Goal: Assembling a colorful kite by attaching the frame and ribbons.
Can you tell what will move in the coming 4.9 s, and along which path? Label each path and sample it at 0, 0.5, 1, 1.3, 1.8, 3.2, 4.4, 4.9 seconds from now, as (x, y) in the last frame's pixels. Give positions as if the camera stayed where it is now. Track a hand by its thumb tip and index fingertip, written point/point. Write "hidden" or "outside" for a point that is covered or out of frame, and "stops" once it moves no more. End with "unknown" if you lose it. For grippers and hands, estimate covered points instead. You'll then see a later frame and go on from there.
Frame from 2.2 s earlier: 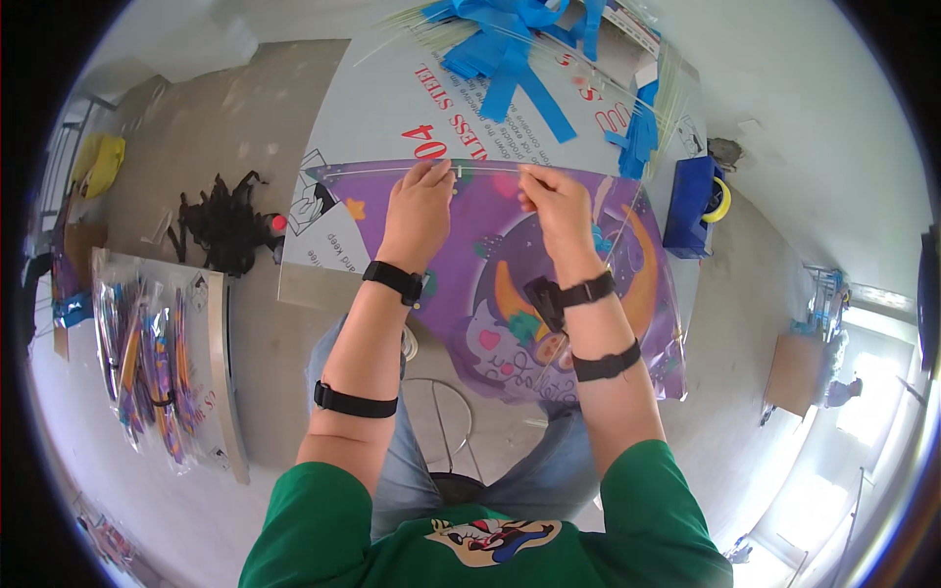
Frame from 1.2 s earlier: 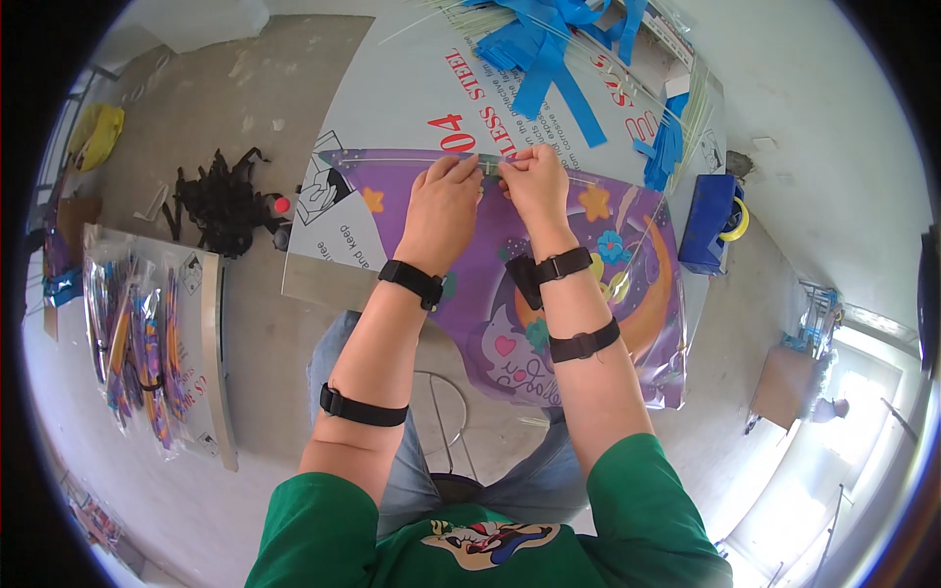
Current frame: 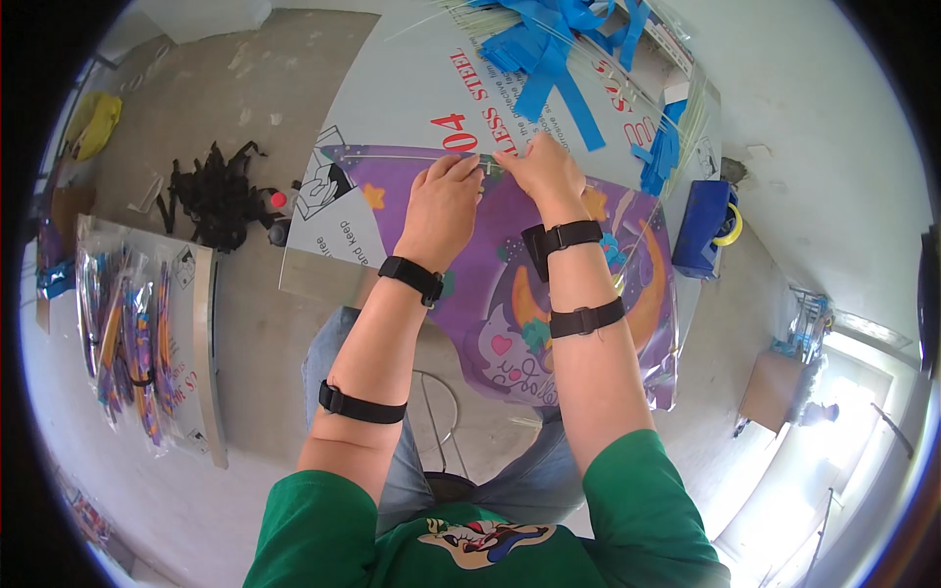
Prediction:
purple cartoon kite: (541, 268) (554, 276) (566, 284) (566, 283) (565, 285) (539, 267) stops
left hand: (474, 196)/(480, 173) (479, 196)/(487, 173) (464, 178)/(474, 159) (463, 174)/(471, 156) (462, 175)/(468, 158) (441, 183)/(454, 172) stops
right hand: (498, 158)/(532, 162) (507, 179)/(538, 167) (713, 270)/(713, 269) (708, 261)/(704, 262) (703, 275)/(702, 276) (488, 165)/(495, 151) (480, 164)/(498, 156) (478, 169)/(507, 156)

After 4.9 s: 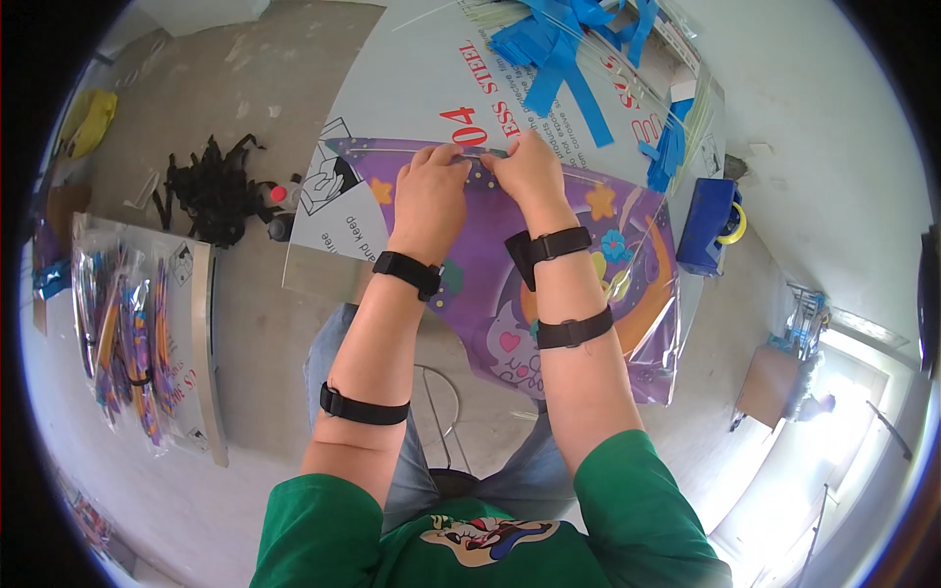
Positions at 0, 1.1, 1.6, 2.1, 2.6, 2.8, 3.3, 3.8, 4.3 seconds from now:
purple cartoon kite: (544, 262) (566, 286) (586, 310) (586, 310) (586, 310) (586, 310) (551, 259) (643, 383) outside
left hand: (454, 182)/(464, 167) (405, 166)/(427, 135) (300, 307)/(297, 280) (301, 399)/(291, 379) (357, 412)/(345, 379) (430, 359)/(425, 321) (421, 232)/(419, 228) (567, 336)/(569, 312) unknown
right hand: (486, 163)/(515, 151) (610, 282)/(631, 272) (631, 509)/(636, 508) (631, 488)/(638, 482) (598, 439)/(605, 436) (590, 412)/(596, 408) (589, 420)/(595, 417) (615, 428)/(623, 425) (624, 461)/(633, 456)

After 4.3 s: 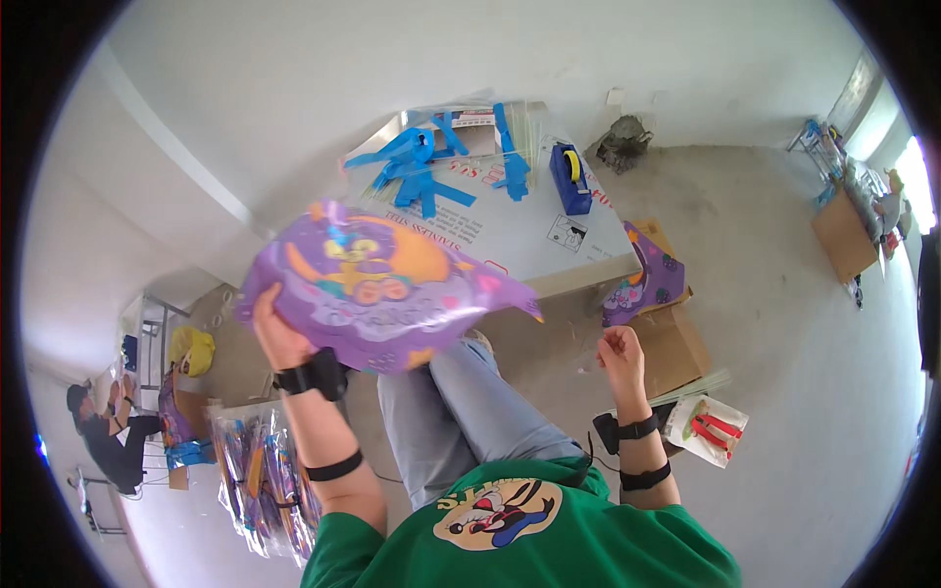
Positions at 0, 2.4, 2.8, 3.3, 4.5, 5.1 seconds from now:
purple cartoon kite: (368, 287) (450, 274) (446, 270) (439, 269) stops
blue ribbon strip: hidden hidden hidden (462, 140) (532, 352) (435, 374)
left hand: (275, 287)/(279, 277) (419, 296)/(407, 279) (422, 296)/(409, 280) (429, 299)/(415, 280) (488, 302)/(532, 309) (308, 339)/(325, 319)
right hand: (601, 341)/(605, 334) (555, 278)/(559, 255) (512, 187)/(515, 188) (472, 147)/(466, 148) (537, 357)/(539, 345) (607, 408)/(602, 396)

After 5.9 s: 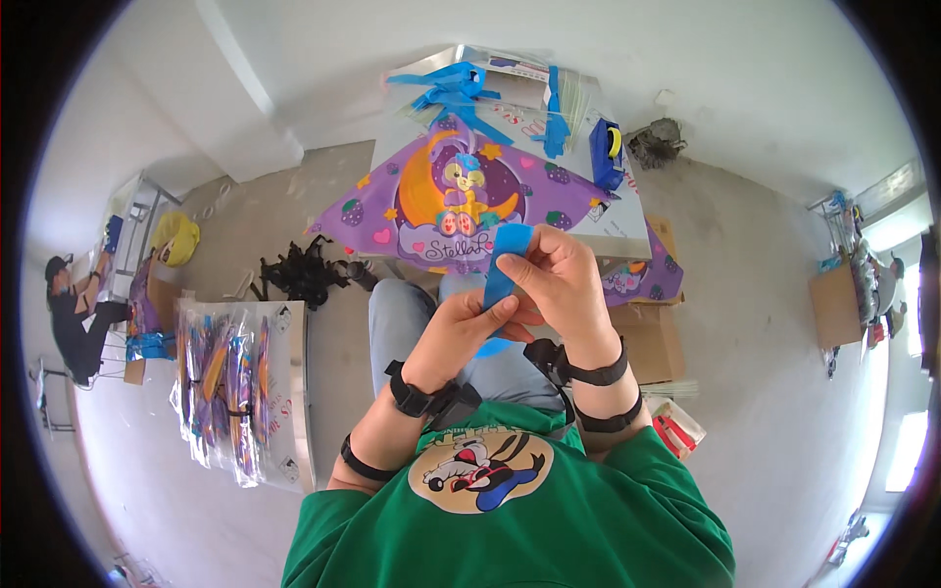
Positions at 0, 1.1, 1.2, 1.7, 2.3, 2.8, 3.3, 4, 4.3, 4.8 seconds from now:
blue ribbon strip: (503, 272) (496, 276) (492, 276) (485, 271) (481, 267) (478, 271) (473, 276) (483, 276) (485, 277) (516, 303)
left hand: (511, 301)/(530, 309) (503, 294)/(513, 302) (499, 292)/(510, 299) (483, 281)/(498, 291) (488, 288)/(493, 291) (481, 281)/(488, 287) (476, 280)/(487, 284) (479, 283)/(495, 292) (471, 277)/(497, 281) (475, 278)/(493, 275)
right hand: (505, 256)/(512, 261) (505, 259)/(518, 257) (503, 263)/(520, 250) (494, 252)/(504, 241) (489, 260)/(497, 268) (491, 260)/(498, 263) (496, 264)/(502, 264) (499, 258)/(510, 258) (507, 259)/(516, 261) (523, 291)/(530, 271)

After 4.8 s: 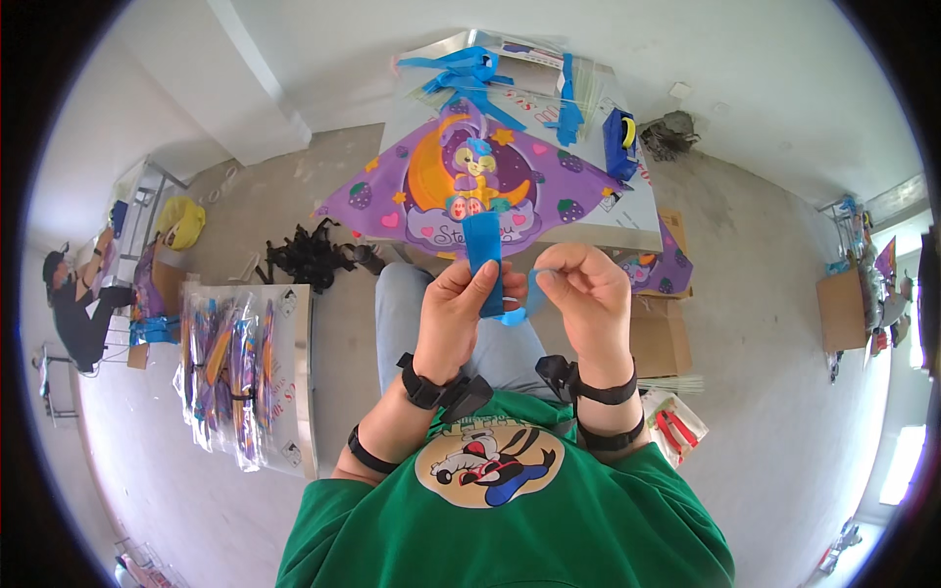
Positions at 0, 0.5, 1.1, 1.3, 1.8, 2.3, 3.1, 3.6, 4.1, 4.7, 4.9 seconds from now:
blue ribbon strip: (529, 294) (528, 276) (527, 277) (531, 279) (538, 277) (540, 279) (604, 292) (652, 330) (652, 313) (621, 319) (619, 318)
blue ribbon strip: (484, 257) (496, 262) (504, 269) (505, 274) (511, 272) (512, 268) (412, 251) (208, 197) (415, 41) (496, 51) (550, 65)
left hand: (487, 267)/(506, 264) (501, 279)/(515, 280) (519, 295)/(524, 296) (522, 298)/(524, 298) (522, 301)/(526, 294) (523, 295)/(530, 289) (337, 205)/(351, 195) (141, 158)/(151, 151) outside (485, 22)/(485, 31) (521, 66)/(512, 65)
right hand: (538, 282)/(545, 262) (534, 257)/(528, 249) (527, 271)/(523, 244) (525, 283)/(521, 258) (530, 284)/(532, 270) (532, 279)/(539, 269) (690, 274)/(697, 270) (757, 343)/(757, 342) (685, 310)/(686, 311) (653, 331)/(656, 333) (651, 332)/(654, 332)

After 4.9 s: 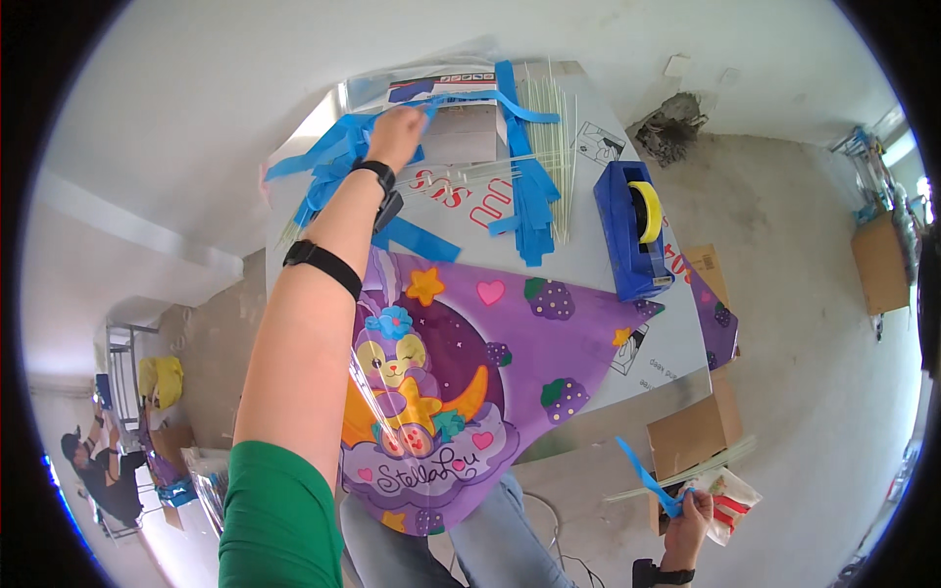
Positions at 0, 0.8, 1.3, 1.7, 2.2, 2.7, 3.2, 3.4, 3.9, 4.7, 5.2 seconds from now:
purple cartoon kite: (423, 379) (423, 379) (423, 379) (423, 379) (423, 379) (397, 357) (412, 375) (413, 386) (412, 381) (415, 384) hidden
blue ribbon strip: (650, 479) (596, 545) outside outside (611, 528) (625, 464) (591, 451) (603, 420) (618, 381) (622, 370) (621, 370)
left hand: (429, 119)/(415, 120) (603, 569)/(610, 536) outside/(587, 581) outside/(578, 582) (482, 436)/(467, 427) (463, 428)/(452, 424) (491, 411)/(481, 409) (553, 411)/(542, 416) (600, 381)/(615, 353) (606, 365)/(621, 332) unknown
right hand: (691, 493)/(694, 494) (606, 546)/(611, 543) outside/(638, 560) outside (723, 576)/(722, 574) (738, 524)/(737, 520) (669, 398)/(665, 397) (631, 355)/(632, 357) (618, 328)/(629, 325) (621, 331)/(632, 329) (622, 334)/(634, 333)

